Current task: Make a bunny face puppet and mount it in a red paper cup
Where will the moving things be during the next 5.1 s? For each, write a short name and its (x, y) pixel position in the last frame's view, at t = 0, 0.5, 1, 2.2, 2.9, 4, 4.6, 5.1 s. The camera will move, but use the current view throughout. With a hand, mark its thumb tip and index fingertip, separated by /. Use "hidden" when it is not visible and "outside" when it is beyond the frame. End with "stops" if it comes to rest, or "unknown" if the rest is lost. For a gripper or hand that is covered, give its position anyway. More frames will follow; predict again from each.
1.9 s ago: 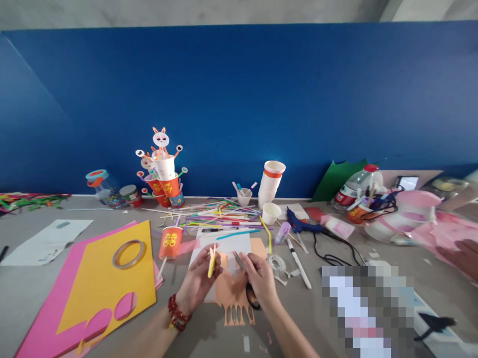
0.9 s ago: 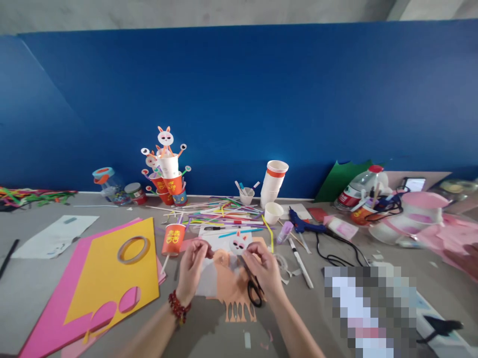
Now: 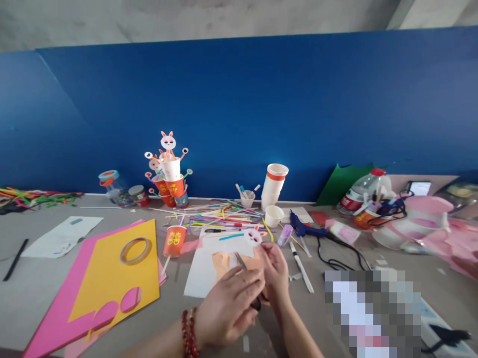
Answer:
paper bunny face with yellow back: (255, 238) (244, 242) (239, 245) (233, 251) (228, 259) (228, 259) (224, 252) (208, 243)
left hand: (255, 318)/(269, 289) (174, 225)/(175, 225) (230, 249)/(230, 248) (225, 250)/(225, 253) (224, 249)/(224, 251) (225, 249)/(226, 250) (220, 247)/(217, 241) (203, 245)/(205, 235)
right hand: (257, 246)/(258, 249) (251, 247)/(252, 254) (247, 250)/(247, 258) (240, 254)/(243, 263) (236, 261)/(239, 267) (236, 260)/(239, 268) (239, 253)/(240, 261) (241, 253)/(243, 256)

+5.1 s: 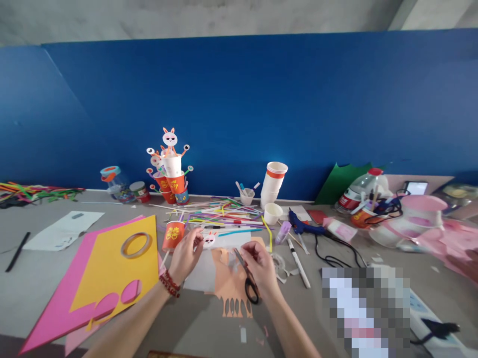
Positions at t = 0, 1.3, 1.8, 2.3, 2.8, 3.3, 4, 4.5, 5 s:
red paper cup with straw: (173, 235) (174, 231) (176, 238) (175, 244) stops
left hand: (203, 240)/(205, 231) (182, 229)/(166, 213) (187, 254)/(186, 258) (209, 278)/(214, 267) (203, 290)/(210, 274) (208, 287)/(213, 271) (204, 278)/(208, 280) stops
right hand: (241, 248)/(242, 252) (251, 242)/(250, 244) (252, 282)/(252, 291) (280, 271)/(281, 259) (274, 265)/(273, 251) (274, 267)/(271, 252) (272, 270)/(271, 255) (295, 244)/(294, 243) (275, 211)/(270, 213)

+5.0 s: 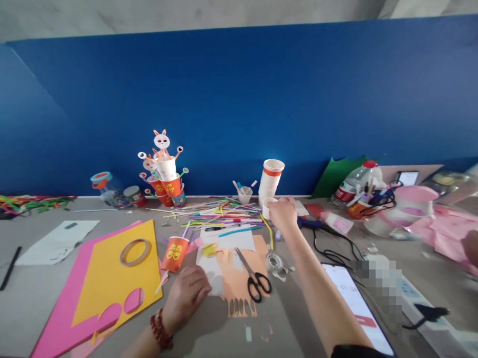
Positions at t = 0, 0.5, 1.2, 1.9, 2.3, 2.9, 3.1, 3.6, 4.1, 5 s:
small white paper cup: (269, 209) (235, 254) (206, 271) (210, 275) (211, 275) (209, 276) (208, 276) (210, 279) (212, 275) (212, 275)
left hand: (208, 285)/(212, 287) (210, 248)/(223, 242) (208, 282)/(197, 247) (209, 287)/(208, 256) (211, 289)/(209, 257) (209, 290)/(210, 257) (209, 293)/(211, 257) (208, 290)/(212, 260) (209, 287)/(215, 260) (209, 288)/(216, 260)
right hand: (273, 210)/(269, 211) (246, 240)/(245, 244) (237, 283)/(232, 285) (241, 288)/(234, 288) (241, 286)/(234, 288) (224, 296)/(206, 279) (224, 301)/(203, 284) (222, 300)/(203, 280) (274, 249)/(269, 248) (250, 245)/(245, 245)

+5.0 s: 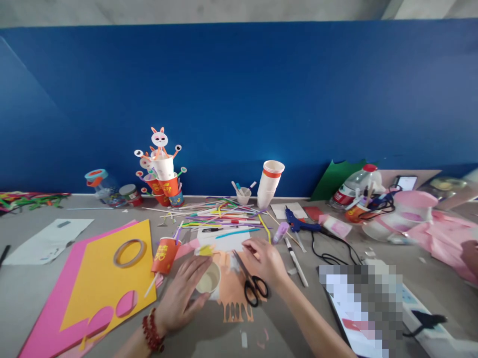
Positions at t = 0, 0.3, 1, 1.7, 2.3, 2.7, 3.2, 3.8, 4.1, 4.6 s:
black marker pen: (212, 230) (212, 230) (220, 217) (236, 226) (234, 225) (237, 222) (237, 222) (237, 223) (236, 228) (229, 244)
left hand: (204, 292)/(213, 263) (204, 291)/(212, 262) (205, 293)/(212, 262) (205, 292)/(211, 262) (204, 292)/(211, 262) (205, 292)/(211, 262) (205, 292)/(211, 262) (204, 291)/(212, 262) (205, 292)/(208, 261) (214, 254)/(224, 236)
right hand: (247, 248)/(242, 248) (223, 232)/(219, 230) (220, 221)/(219, 217) (231, 226)/(230, 223) (231, 224)/(230, 223) (234, 222)/(232, 222) (234, 222)/(233, 226) (233, 221)/(231, 229) (233, 228)/(231, 233) (229, 249)/(222, 229)

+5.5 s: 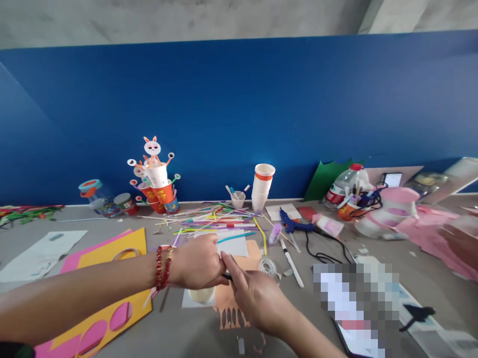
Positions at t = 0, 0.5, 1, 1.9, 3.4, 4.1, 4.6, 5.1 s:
black marker pen: (226, 271) (265, 275) (284, 323) (241, 350) (248, 306) (213, 321) (202, 332) (218, 317)
left hand: (236, 283)/(219, 275) (210, 229)/(203, 229) (208, 277)/(218, 254) (204, 301)/(213, 270) (204, 295)/(218, 273) (203, 292)/(218, 274) stops
right hand: (235, 287)/(219, 253) (262, 276)/(256, 251) (279, 293)/(259, 276) (223, 320)/(215, 314) (230, 304)/(227, 300) (206, 314)/(207, 323) (203, 318)/(200, 318) (212, 313)/(212, 320)

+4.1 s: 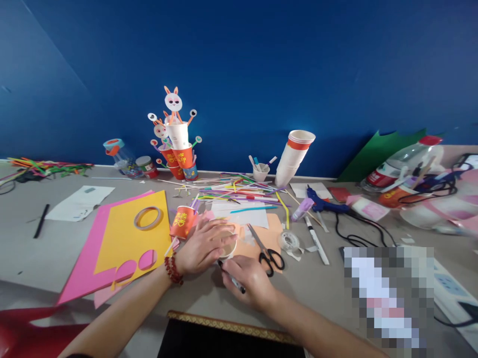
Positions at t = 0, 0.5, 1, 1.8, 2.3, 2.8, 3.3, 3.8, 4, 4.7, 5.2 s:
black marker pen: (232, 278) (220, 286) (238, 277) (253, 249) (249, 263) (246, 272) (249, 229) (242, 220) (245, 225) (247, 279) (204, 302)
right hand: (226, 272)/(226, 280) (221, 275)/(219, 275) (231, 272)/(232, 278) (244, 248)/(242, 250) (243, 260)/(244, 265) (238, 269)/(240, 276) (241, 234)/(241, 235) (230, 228)/(232, 232) (234, 231)/(236, 235) (241, 274)/(236, 276) (210, 284)/(207, 282)

